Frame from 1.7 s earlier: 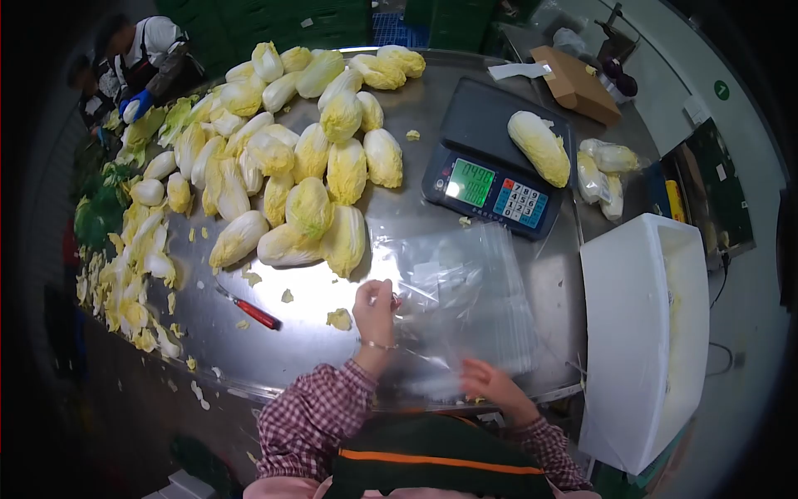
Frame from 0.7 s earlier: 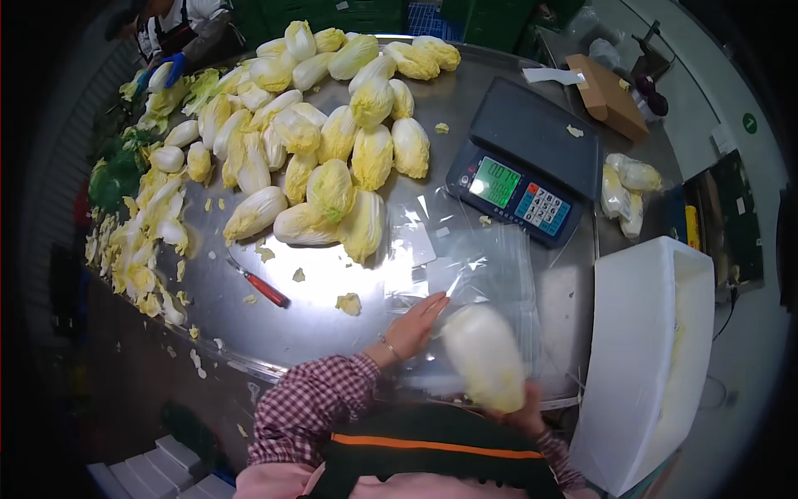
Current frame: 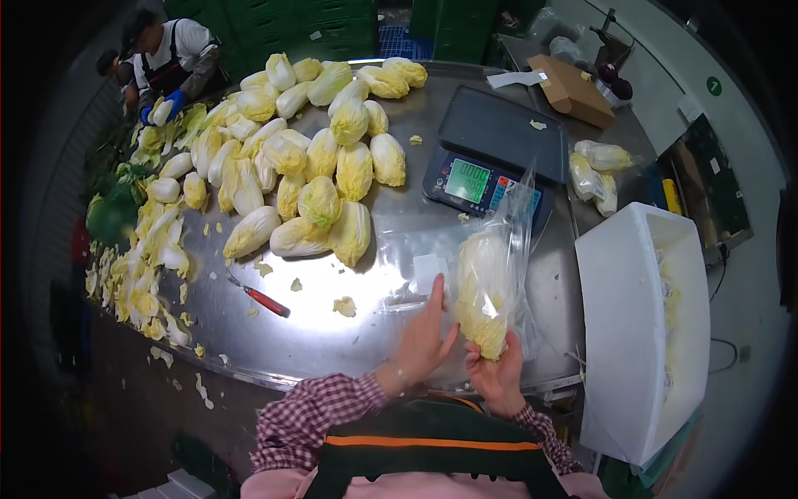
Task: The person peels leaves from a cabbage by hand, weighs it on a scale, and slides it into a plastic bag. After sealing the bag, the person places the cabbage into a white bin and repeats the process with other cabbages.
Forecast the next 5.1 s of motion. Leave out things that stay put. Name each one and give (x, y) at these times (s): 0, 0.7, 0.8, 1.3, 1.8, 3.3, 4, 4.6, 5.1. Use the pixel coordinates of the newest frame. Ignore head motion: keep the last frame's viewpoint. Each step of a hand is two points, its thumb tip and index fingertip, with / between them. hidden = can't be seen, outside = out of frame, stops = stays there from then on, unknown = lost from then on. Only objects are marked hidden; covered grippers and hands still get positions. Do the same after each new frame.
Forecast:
pale yellow napa cabbage: (486, 287) (486, 251) (488, 247) (423, 251) (419, 251) (419, 243) (367, 378) (416, 333) (710, 268)
clear plastic bag: (496, 259) (481, 233) (489, 219) (420, 270) (413, 276) (416, 237) (365, 376) (431, 337) (713, 264)
left hand: (447, 317)/(451, 292) (440, 354)/(413, 309) (444, 345)/(427, 315) (410, 341)/(376, 307) (381, 324)/(382, 327) (341, 214)/(353, 214) (322, 375)/(324, 388) (383, 331)/(391, 326) (439, 353)/(444, 336)
right hand: (507, 327)/(483, 320) (509, 299)/(479, 283) (509, 293)/(480, 279) (425, 271)/(440, 262) (429, 313)/(432, 305) (510, 224)/(514, 210) (420, 384)/(419, 369) (447, 347)/(437, 325) (723, 276)/(709, 268)

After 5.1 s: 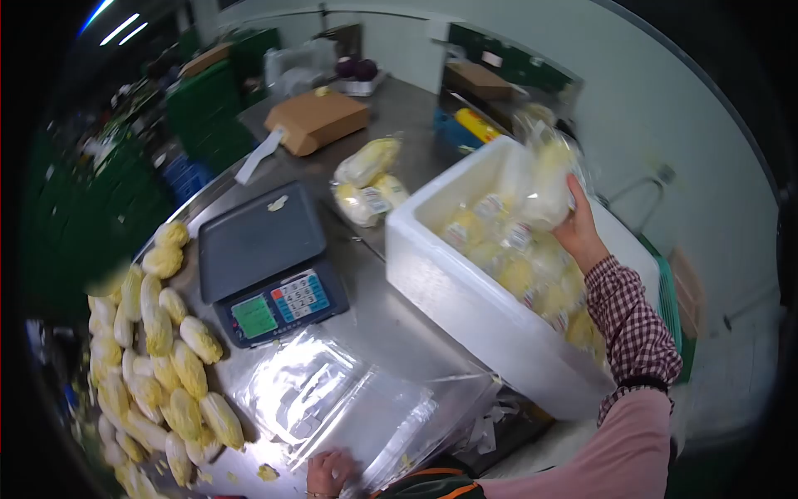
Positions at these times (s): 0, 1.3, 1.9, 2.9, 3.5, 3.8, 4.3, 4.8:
large greenish napa cabbage: (158, 331) (155, 332) (162, 343) (170, 378) stops
large yellow napa cabbage: (115, 395) (115, 395) (115, 395) (109, 393) (95, 402) (108, 432) (114, 430) (134, 313)
short white-yellow napa cabbage: (145, 304) (145, 304) (145, 304) (149, 305) (143, 318) (150, 294) (219, 250) (219, 250)
left hand: (348, 467)/(339, 454) (328, 476)/(324, 464) (159, 432)/(151, 420) (116, 396)/(108, 395) (95, 421)/(98, 407) (107, 456)/(109, 437) (108, 457)/(114, 435) (113, 335)/(134, 312)
right hand: (572, 176)/(550, 177) (158, 343)/(159, 318) (156, 351)/(161, 342) (139, 312)/(150, 277) (139, 323)/(148, 292) (149, 288)/(154, 277) (292, 193)/(326, 181) (306, 208)/(325, 195)

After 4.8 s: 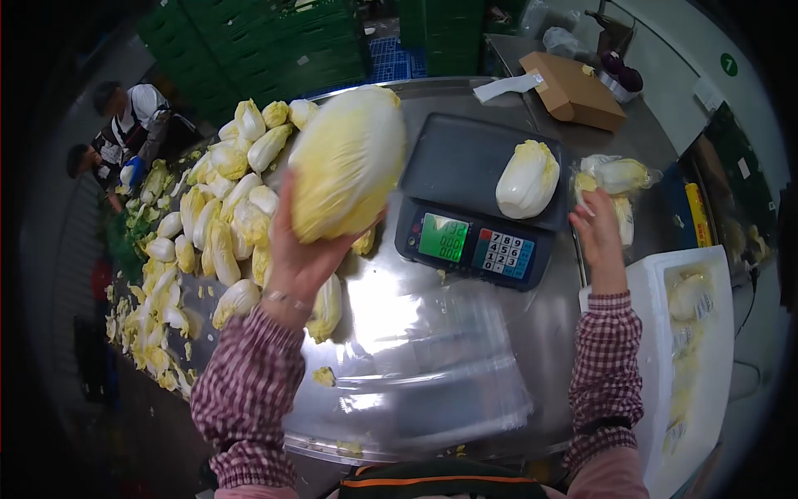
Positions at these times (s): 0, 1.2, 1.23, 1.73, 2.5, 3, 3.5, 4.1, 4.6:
large yellow napa cabbage: (347, 162) (479, 310) (465, 328) (334, 446) (478, 486) (417, 472) (447, 448) (436, 419) (448, 428)
clear plastic bag: hidden hidden hidden hidden (400, 397) (412, 395) (457, 411) (442, 397) (478, 373)
left hand: (290, 171)/(337, 158) (462, 357)/(438, 255) (441, 363)/(423, 274) (242, 427)/(238, 365) (391, 429)/(392, 422) (397, 427)/(401, 423) (404, 474)/(409, 466) (420, 459)/(425, 445) (389, 453)/(389, 442)
right hand: (590, 192)/(598, 187) (467, 376)/(526, 291) (456, 390)/(513, 305) (359, 489)/(380, 404) outside/(487, 475) (449, 487)/(435, 465) (472, 468)/(457, 446) (468, 434)/(448, 417) (485, 449)/(453, 422)

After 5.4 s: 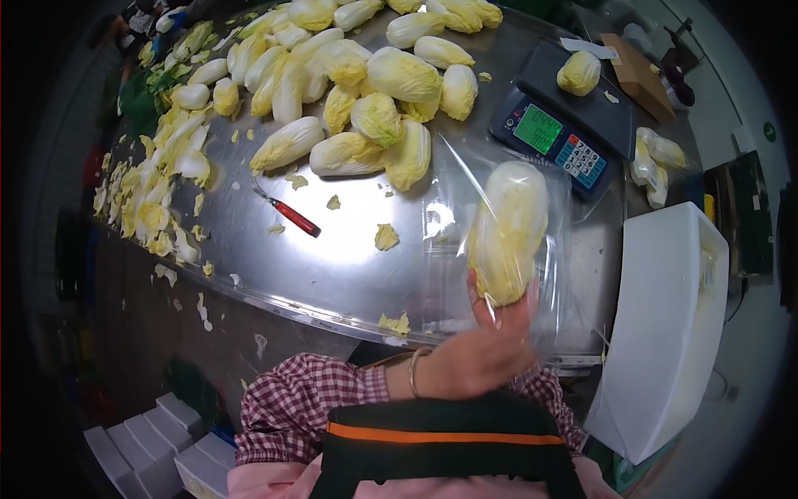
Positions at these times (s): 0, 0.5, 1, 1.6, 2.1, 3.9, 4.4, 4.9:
large yellow napa cabbage: (509, 232) (443, 223) (427, 235) (427, 235) (438, 206) (726, 350) (691, 313) hidden
clear plastic bag: (501, 237) (440, 238) (422, 254) (430, 252) (445, 209) (732, 347) (693, 310) hidden
left hand: (504, 365)/(535, 349) (396, 315)/(396, 319) (384, 319)/(391, 329) (359, 319)/(371, 305) (348, 198)/(363, 198) (495, 302)/(504, 281) (494, 300)/(500, 282) (490, 297)/(494, 286)
right hand: (531, 271)/(502, 248) (468, 240)/(449, 227) (394, 342)/(393, 330) (544, 387)/(546, 380) (556, 241)/(554, 233) (733, 359)/(729, 347) (713, 307)/(707, 317) (570, 60)/(608, 83)

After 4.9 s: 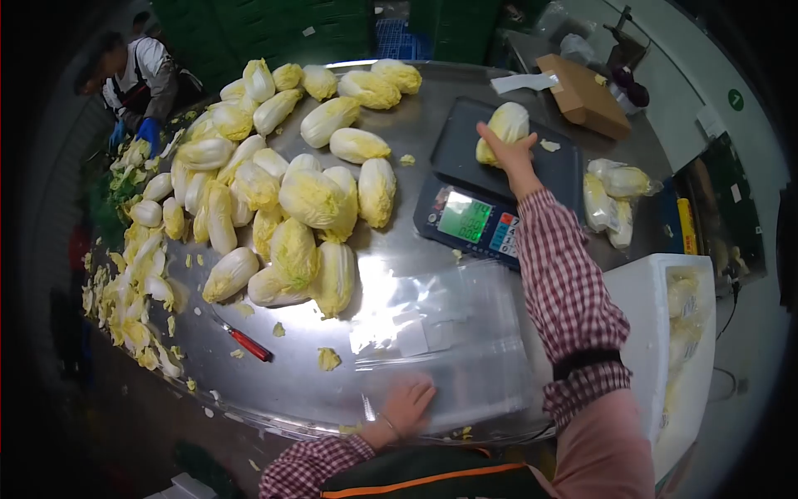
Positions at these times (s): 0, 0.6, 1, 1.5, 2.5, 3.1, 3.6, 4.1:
short white-yellow napa cabbage: (503, 132) (453, 423) (468, 398) (500, 387) (470, 369) (444, 370) (444, 363) (373, 323)
clear plastic bag: hidden (421, 345) (456, 372) (490, 352) (485, 362) (456, 371) (445, 354) (373, 344)
left hand: (430, 406)/(432, 395) (424, 392)/(428, 386) (474, 465)/(488, 458) (451, 421)/(445, 375) (454, 454)/(477, 455) (410, 433)/(414, 423) (393, 413)/(390, 397) (352, 419)/(350, 415)
right hand: (483, 131)/(538, 137) (495, 435)/(472, 426) (464, 446)/(479, 419) (523, 423)/(495, 395) (465, 421)/(474, 393) (455, 398)/(443, 375) (464, 383)/(447, 360) (394, 340)/(392, 324)

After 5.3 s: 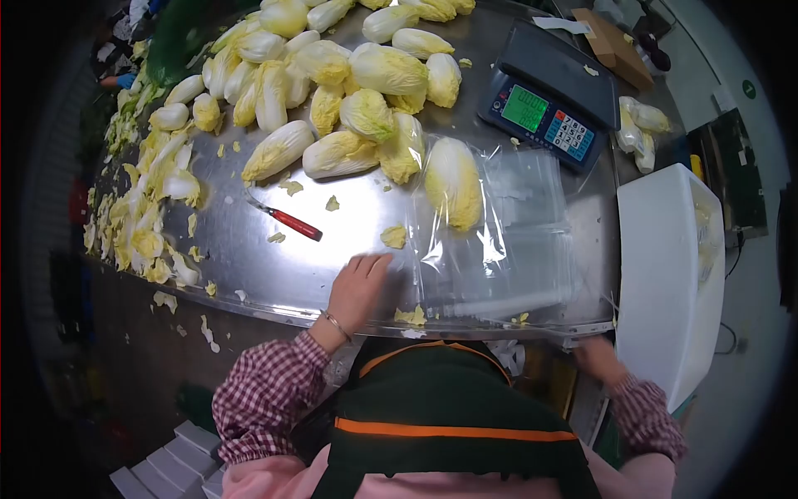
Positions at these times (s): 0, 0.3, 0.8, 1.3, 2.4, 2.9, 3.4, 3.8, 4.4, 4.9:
short white-yellow napa cabbage: (454, 183) (457, 182) (421, 282) (418, 308) (702, 294) (695, 292) hidden hidden hidden hidden
clear plastic bag: (458, 210) (459, 194) (425, 281) (418, 304) (704, 294) (696, 291) hidden hidden hidden hidden
left hand: (392, 280)/(395, 265) (410, 231)/(418, 222) (337, 223)/(345, 250) (391, 307)/(401, 274) (500, 288)/(506, 275) (508, 261)/(508, 257) (493, 245)/(497, 235) (346, 216)/(346, 214) (271, 39)/(239, 60) (259, 41)/(249, 64)
right hand: (577, 362)/(574, 346) (516, 236)/(514, 227) (525, 213)/(525, 233) (457, 312)/(448, 280) (708, 314)/(702, 305) (689, 311)/(684, 318) (667, 217)/(665, 206) (400, 88)/(395, 43) (383, 74)/(386, 49) (338, 68)/(334, 60)

